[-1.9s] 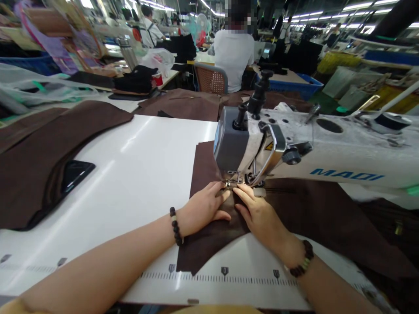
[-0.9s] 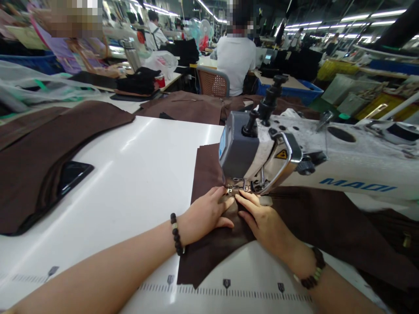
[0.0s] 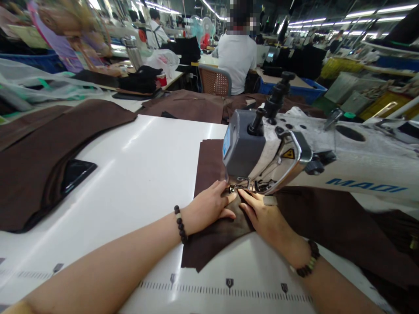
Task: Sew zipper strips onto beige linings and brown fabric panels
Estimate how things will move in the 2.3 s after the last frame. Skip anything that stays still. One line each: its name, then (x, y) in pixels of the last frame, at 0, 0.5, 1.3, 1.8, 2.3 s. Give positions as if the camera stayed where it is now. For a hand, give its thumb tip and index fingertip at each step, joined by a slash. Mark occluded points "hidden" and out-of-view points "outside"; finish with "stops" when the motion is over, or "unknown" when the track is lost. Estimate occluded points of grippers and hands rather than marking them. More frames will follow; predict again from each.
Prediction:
brown fabric panel with zipper: (288, 207) (297, 197) (243, 258) (243, 258) (252, 284)
left hand: (237, 218)/(234, 197) (231, 211)/(234, 197) (235, 231)/(236, 204) (231, 229)/(232, 212) outside/(239, 302)
right hand: (243, 203)/(238, 190) (254, 210)/(253, 196) (248, 227)/(236, 209) (248, 220)/(236, 210) (248, 215)/(240, 222)

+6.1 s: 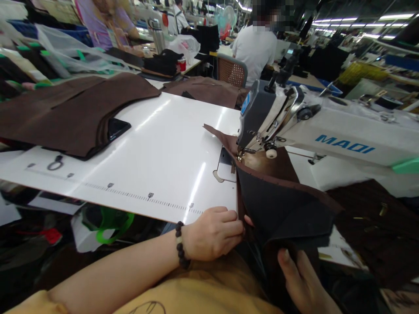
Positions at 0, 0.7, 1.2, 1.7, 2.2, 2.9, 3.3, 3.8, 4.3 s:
brown fabric panel with zipper: (272, 214) (263, 214) (240, 238) (241, 232) (245, 228) (242, 208) (241, 195) (240, 193) (241, 185)
left hand: (246, 237)/(239, 239) (225, 210)/(218, 215) (235, 241)/(242, 212) (232, 247)/(239, 217) (236, 236)/(242, 221) (235, 212)/(239, 201) (235, 199)/(238, 190) (234, 203)/(241, 192) (234, 194)/(239, 185)

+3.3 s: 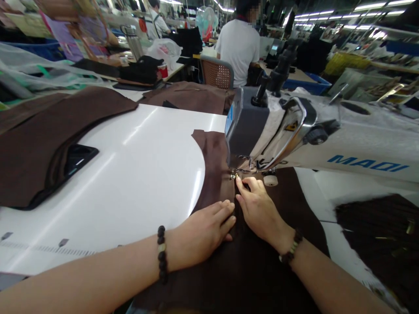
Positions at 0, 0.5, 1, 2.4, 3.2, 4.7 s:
brown fabric panel with zipper: (239, 229) (238, 225) (238, 214) (237, 189) (237, 190) (282, 212)
left hand: (232, 237)/(236, 221) (232, 243)/(239, 225) (230, 228)/(236, 214) (231, 191)/(232, 185) (229, 191)/(232, 186) (238, 205)/(230, 184)
right hand: (240, 193)/(235, 179) (244, 215)/(240, 193) (244, 202)/(240, 182) (244, 177)/(237, 175) (246, 179)/(240, 179) (242, 195)/(241, 177)

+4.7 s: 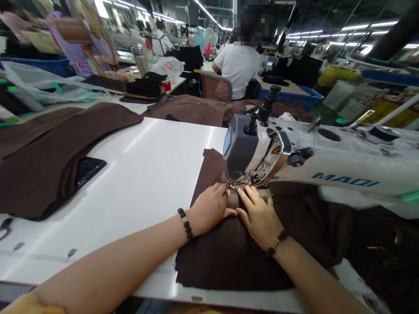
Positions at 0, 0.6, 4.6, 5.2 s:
beige lining piece: hidden hidden outside (340, 275)
right hand: (241, 206)/(239, 188) (240, 207)/(237, 190) outside outside/(383, 303)

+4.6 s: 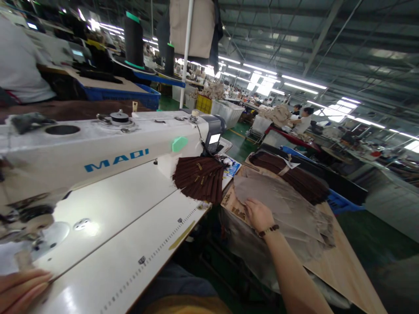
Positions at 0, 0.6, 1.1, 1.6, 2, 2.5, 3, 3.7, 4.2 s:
beige lining piece: (259, 194) (169, 220) (135, 237) (119, 256) (120, 241) (121, 239) (125, 239) (116, 256) (98, 267)
right hand: (248, 205)/(243, 205) (190, 223)/(191, 212) (163, 243)/(149, 237) (171, 269)/(181, 270) (134, 262)/(140, 270) (137, 254)/(146, 253) (120, 272)/(77, 292) (75, 273)/(34, 280) (49, 276)/(28, 270)

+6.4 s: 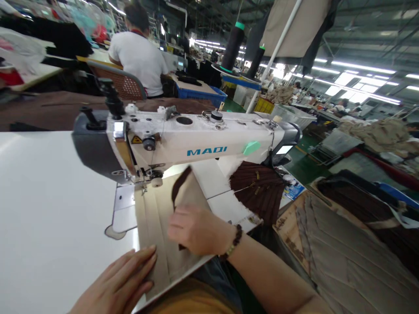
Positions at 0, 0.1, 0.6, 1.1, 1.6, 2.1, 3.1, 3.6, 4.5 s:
beige lining piece: (172, 229) (175, 223) (171, 223) (172, 227) (179, 225) (172, 230) (178, 244) (183, 238) (180, 229)
brown zipper strip with gold pull: (175, 202) (155, 220) (144, 232) (146, 232) (154, 230) (148, 238) (151, 260) (157, 256) (157, 243)
left hand: (150, 283)/(160, 258) (150, 282)/(162, 260) (147, 286)/(151, 270) (140, 285)/(150, 267) (130, 288)/(153, 261) (139, 292)/(151, 281) outside (141, 225)/(145, 214) (143, 225)/(142, 217)
right hand: (175, 234)/(179, 238) (151, 256)/(160, 254) (150, 241)/(139, 255) (150, 225)/(143, 215) (146, 217)/(143, 210) (150, 212)/(144, 198) (154, 229)/(143, 217) (155, 228)/(143, 215) (153, 218)/(145, 206)

